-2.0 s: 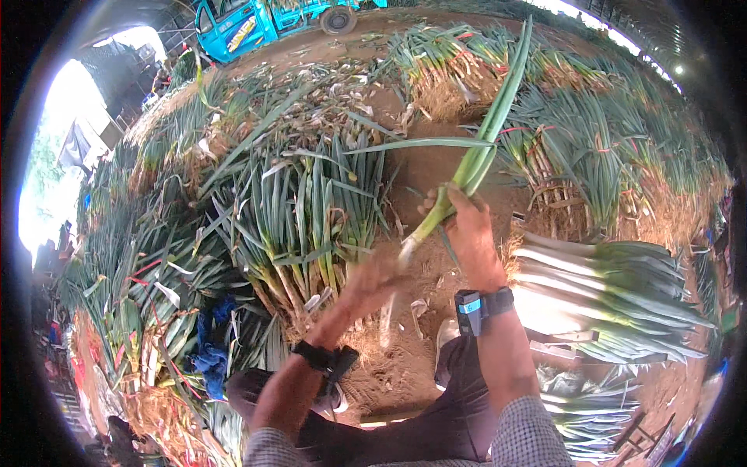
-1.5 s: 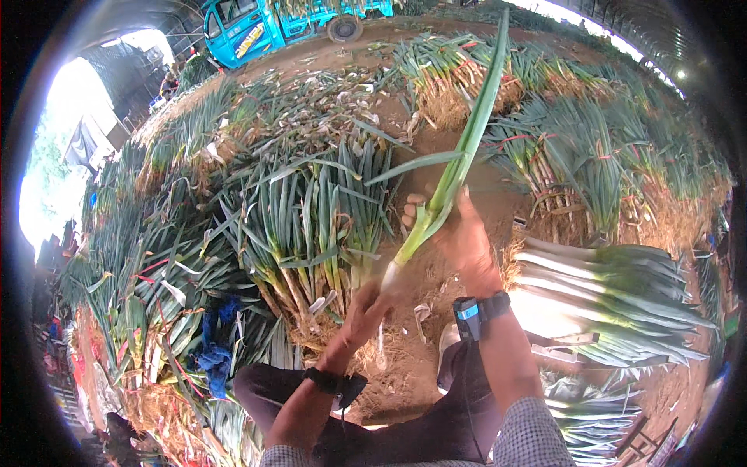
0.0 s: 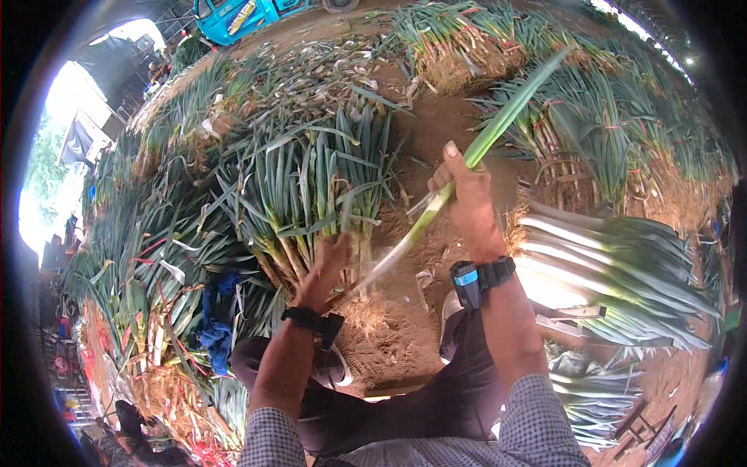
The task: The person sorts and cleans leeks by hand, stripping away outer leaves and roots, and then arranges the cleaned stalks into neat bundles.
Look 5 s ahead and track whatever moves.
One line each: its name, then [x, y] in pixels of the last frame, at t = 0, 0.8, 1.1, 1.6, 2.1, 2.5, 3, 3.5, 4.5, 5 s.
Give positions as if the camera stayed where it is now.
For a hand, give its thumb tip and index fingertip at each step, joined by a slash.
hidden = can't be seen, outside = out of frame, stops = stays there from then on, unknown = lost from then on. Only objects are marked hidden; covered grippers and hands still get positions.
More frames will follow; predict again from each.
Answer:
long leek with narrow green top: [437, 204] [436, 218] [436, 213] [468, 200] [441, 202] [432, 219] [430, 223] [427, 216] [470, 186] [511, 188]
outer leek leaf with white sheath: hidden hidden hidden hidden hidden hidden hidden hidden [392, 252] [354, 333]
left hand: [348, 229]/[351, 239] [424, 236]/[421, 226] [390, 228]/[405, 229] [347, 269]/[349, 273] [399, 275]/[396, 252] [429, 248]/[422, 236] [416, 241]/[415, 235] [386, 232]/[390, 234] [402, 290]/[408, 278] [366, 361]/[365, 368]
right hand: [454, 142]/[453, 165] [442, 154]/[421, 161] [471, 141]/[432, 146] [506, 133]/[497, 145] [494, 130]/[459, 131] [451, 156]/[439, 168] [446, 159]/[439, 170] [450, 150]/[434, 162] [492, 144]/[486, 146] [524, 156]/[518, 156]

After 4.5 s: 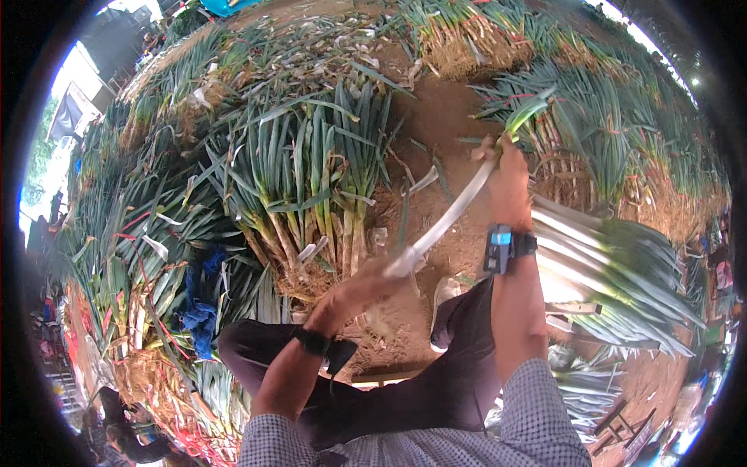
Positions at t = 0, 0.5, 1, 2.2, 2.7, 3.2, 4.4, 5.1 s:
long leek with narrow green top: [484, 173] [522, 179] [515, 166] [99, 378] outside hidden hidden hidden
leek with fanned green leaves: hidden hidden hidden hidden hidden hidden [280, 210] [311, 190]
outer leek leaf with white sheath: [403, 233] [355, 317] [350, 83] hidden hidden hidden hidden hidden
left hand: [413, 275]/[417, 262] [367, 348]/[365, 355] [305, 16]/outside [102, 378]/[95, 360] outside [241, 464]/[241, 462] [226, 220]/[234, 217] [318, 232]/[327, 231]
right hand: [512, 133]/[505, 135] [539, 150]/[534, 148] [545, 147]/[534, 145] [330, 227]/[332, 220] [312, 212]/[319, 203] [279, 243]/[284, 230] [347, 265]/[356, 260] [340, 273]/[349, 245]

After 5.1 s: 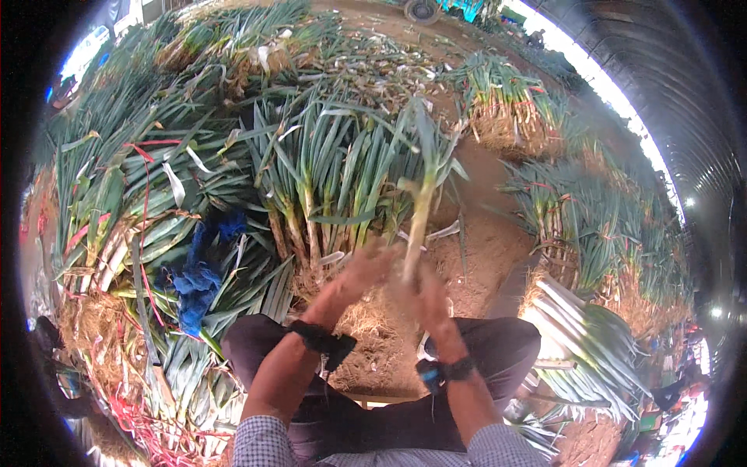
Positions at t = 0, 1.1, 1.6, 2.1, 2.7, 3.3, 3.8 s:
leek with fanned green leaves: [423, 204] [395, 238] [384, 224] [370, 234] [460, 238] [500, 252] [531, 246]
bent outer leek leaf: hidden [445, 200] [461, 265] [545, 51] hidden hidden hidden
peeled leek leaf and skin: hidden hidden hidden hidden hidden [407, 246] [301, 249]
left hand: [394, 243]/[394, 245] [377, 255]/[389, 260] [375, 244]/[383, 252] [362, 251]/[367, 243] [407, 293]/[409, 306] [417, 251]/[417, 255] [291, 268]/[288, 273]
right hand: [392, 288]/[401, 264] [414, 226]/[419, 221] [446, 289]/[447, 266] [527, 83]/[516, 69] [462, 192]/[454, 187] [529, 203]/[511, 201] [571, 232]/[561, 226]

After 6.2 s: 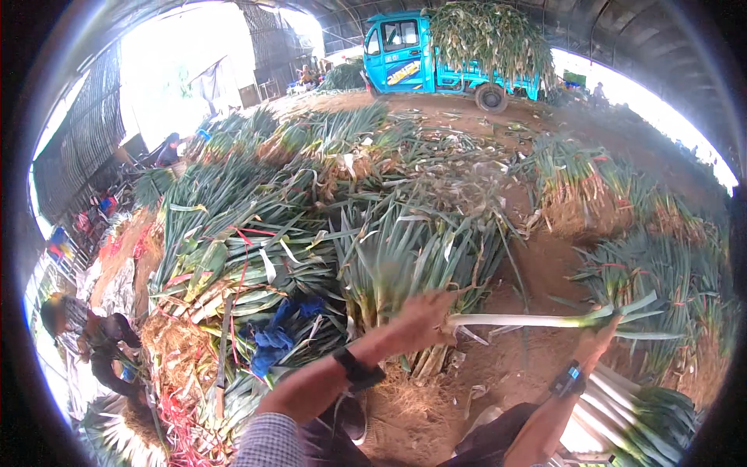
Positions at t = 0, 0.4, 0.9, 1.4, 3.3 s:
leek with fanned green leaves: [560, 321] [578, 336] [534, 333] [555, 342] [549, 339]
left hand: [450, 328]/[451, 295] [456, 364]/[459, 342] [411, 389]/[415, 407] [459, 386]/[458, 370] [430, 322]/[432, 310]
right hand: [619, 312]/[613, 304] [651, 322]/[644, 297] [586, 291]/[579, 286] [615, 305]/[603, 296] [592, 309]/[604, 295]

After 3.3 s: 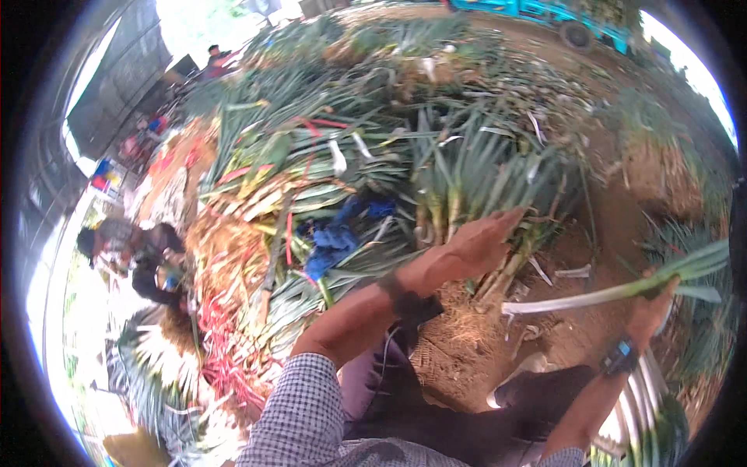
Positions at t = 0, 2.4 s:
leek with fanned green leaves: [607, 294] [518, 273]
blue cloth: [371, 209] [531, 229]
left hand: [506, 241]/[509, 228] [518, 228]/[515, 216]
right hand: [654, 276]/[666, 266] [566, 221]/[559, 219]

